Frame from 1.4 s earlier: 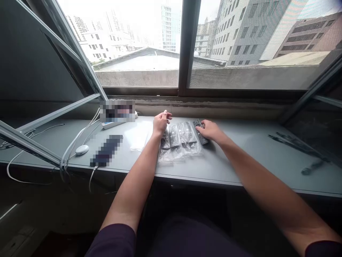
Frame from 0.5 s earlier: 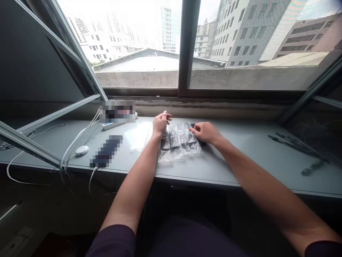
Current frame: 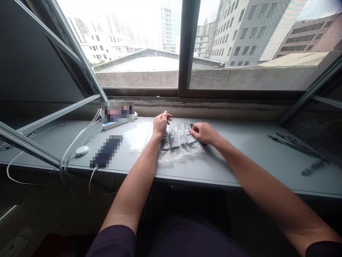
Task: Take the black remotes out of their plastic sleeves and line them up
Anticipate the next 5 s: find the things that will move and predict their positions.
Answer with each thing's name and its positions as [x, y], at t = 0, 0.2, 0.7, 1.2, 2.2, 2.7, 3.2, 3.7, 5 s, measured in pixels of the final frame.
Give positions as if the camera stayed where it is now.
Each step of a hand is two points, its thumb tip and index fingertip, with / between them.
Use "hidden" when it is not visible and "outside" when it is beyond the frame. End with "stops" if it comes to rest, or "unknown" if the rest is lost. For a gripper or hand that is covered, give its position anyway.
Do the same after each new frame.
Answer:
black remote control: [192, 137] [193, 137] [193, 134] [187, 134] [183, 134] [185, 134] [186, 136] [187, 136] [191, 138]
clear plastic sleeve: [193, 139] [193, 138] [193, 133] [188, 134] [185, 136] [186, 136] [184, 133] [183, 130] [180, 124]
left hand: [168, 108]/[172, 117] [168, 108]/[172, 117] [170, 109]/[174, 116] [178, 113]/[177, 116] [175, 112]/[173, 122] [177, 113]/[173, 124] [177, 113]/[170, 125] [177, 113]/[171, 126] [179, 114]/[175, 127]
right hand: [190, 131]/[195, 134] [189, 128]/[194, 132] [192, 122]/[196, 126] [185, 125]/[191, 129] [179, 133]/[178, 137] [180, 133]/[177, 136] [180, 132]/[178, 136] stops

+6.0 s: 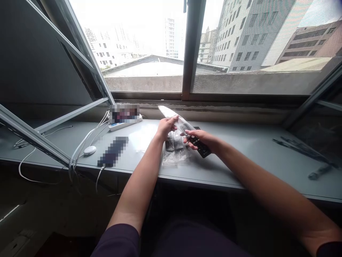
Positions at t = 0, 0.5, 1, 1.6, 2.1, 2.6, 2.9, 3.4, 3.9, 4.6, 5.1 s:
black remote control: [197, 143] [203, 131] [197, 140] [195, 141] [196, 137] [196, 139] [196, 138] [194, 131] stops
clear plastic sleeve: [176, 121] [171, 116] [171, 123] [171, 123] [163, 119] [146, 136] stops
left hand: [180, 115]/[178, 121] [172, 112]/[172, 116] [169, 114]/[173, 115] [161, 112]/[166, 113] [162, 116]/[161, 113] [149, 132]/[146, 128] [158, 121]/[155, 120] [182, 111]/[183, 113] [168, 115]/[171, 121] [171, 116]/[173, 122] [172, 116]/[174, 122]
right hand: [185, 132]/[184, 136] [196, 121]/[192, 121] [186, 135]/[180, 137] [185, 140]/[178, 139] [186, 133]/[180, 130] [185, 134]/[181, 132] [185, 133]/[181, 132] [192, 122]/[186, 129] [191, 124]/[188, 126] [196, 123]/[189, 123] [192, 127]/[187, 124]

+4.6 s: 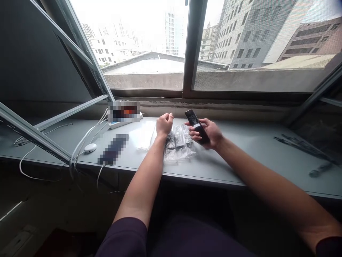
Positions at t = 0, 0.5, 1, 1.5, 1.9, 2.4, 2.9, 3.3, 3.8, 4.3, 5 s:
black remote control: [197, 126] [195, 128] [197, 123] [194, 122] [195, 123] [194, 126] [195, 126] [191, 122] [190, 127] [190, 124] [185, 131]
right hand: [197, 120]/[190, 121] [193, 124]/[188, 121] [198, 117]/[190, 119] [195, 119]/[190, 120] [197, 119]/[190, 120] [195, 119]/[190, 121] [195, 119]/[190, 121] [190, 124]/[191, 121] [186, 129]/[188, 124] [190, 122]/[188, 124] [187, 129]/[183, 125]

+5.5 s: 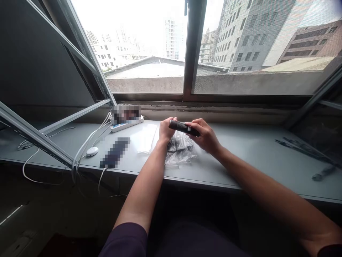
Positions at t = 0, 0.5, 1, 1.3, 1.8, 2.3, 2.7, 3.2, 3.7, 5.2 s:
black remote control: [184, 128] [186, 127] [203, 124] [198, 134] [196, 139] stops
black remote control: [188, 142] [188, 142] [188, 142] [188, 142] [188, 142] [188, 142] [188, 142] [188, 142] [186, 141] [192, 130]
clear plastic sleeve: [188, 145] [188, 145] [188, 145] [188, 145] [188, 145] [188, 145] [188, 145] [188, 145] [187, 143] [192, 130]
left hand: [176, 118]/[177, 124] [176, 118]/[176, 125] [176, 117]/[177, 124] [176, 118]/[177, 124] [176, 117]/[177, 124] [176, 117]/[177, 124] [176, 118]/[177, 124] [176, 118]/[177, 124] [177, 117]/[178, 124] [184, 119]/[185, 116]
right hand: [188, 133]/[184, 123] [190, 131]/[189, 119] [198, 124]/[199, 113] [193, 130]/[189, 127] [190, 135]/[188, 132] [191, 134]/[189, 132] [192, 134]/[191, 133] [187, 137]/[188, 134] [188, 149]/[190, 145] [194, 125]/[198, 126]

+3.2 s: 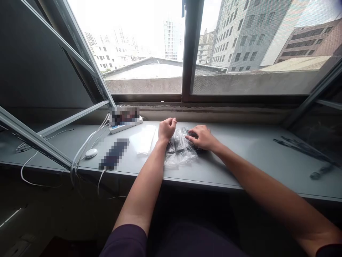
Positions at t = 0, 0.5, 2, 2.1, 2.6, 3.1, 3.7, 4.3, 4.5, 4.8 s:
black remote control: [186, 142] [186, 142] [191, 131] [191, 131] [190, 130] [193, 136] [193, 138] [194, 140] stops
clear plastic sleeve: [186, 145] [186, 144] [191, 131] [191, 131] [191, 132] [195, 138] [195, 141] [194, 140] [192, 137] [192, 136]
left hand: [176, 118]/[177, 125] [176, 118]/[177, 125] [183, 120]/[185, 116] [183, 118]/[182, 114] [186, 120]/[179, 113] [181, 116]/[184, 125] [184, 118]/[185, 128] [186, 120]/[184, 131] [184, 119]/[182, 129] [186, 121]/[182, 132]
right hand: [186, 137]/[188, 134] [187, 150]/[190, 145] [193, 126]/[197, 127] [191, 129]/[194, 130] [192, 123]/[192, 122] [187, 134]/[188, 136] [185, 136]/[187, 138] stops

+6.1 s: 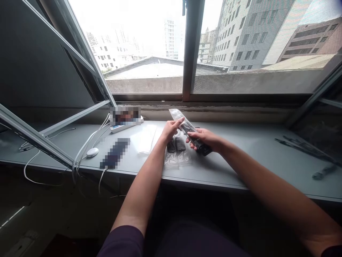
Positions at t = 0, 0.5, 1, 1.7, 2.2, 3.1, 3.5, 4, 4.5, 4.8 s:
black remote control: [196, 139] [198, 136] [200, 127] [194, 138] [194, 139] [195, 137] [196, 133] [196, 126] stops
clear plastic sleeve: [185, 126] [166, 117] [172, 118] [176, 122] [156, 125] [147, 139] stops
left hand: [185, 118]/[183, 129] [164, 113]/[166, 118] [171, 115]/[174, 115] [172, 114]/[174, 117] [158, 122]/[156, 123] [153, 126]/[145, 125] [178, 116]/[178, 118] [176, 122]/[176, 125] stops
right hand: [186, 134]/[188, 135] [189, 131]/[190, 133] [193, 124]/[189, 124] [188, 139]/[181, 139] [189, 138]/[185, 139] [189, 136]/[185, 138] [195, 124]/[186, 129] [197, 120]/[190, 121] [198, 121]/[191, 122] [199, 119]/[191, 119]

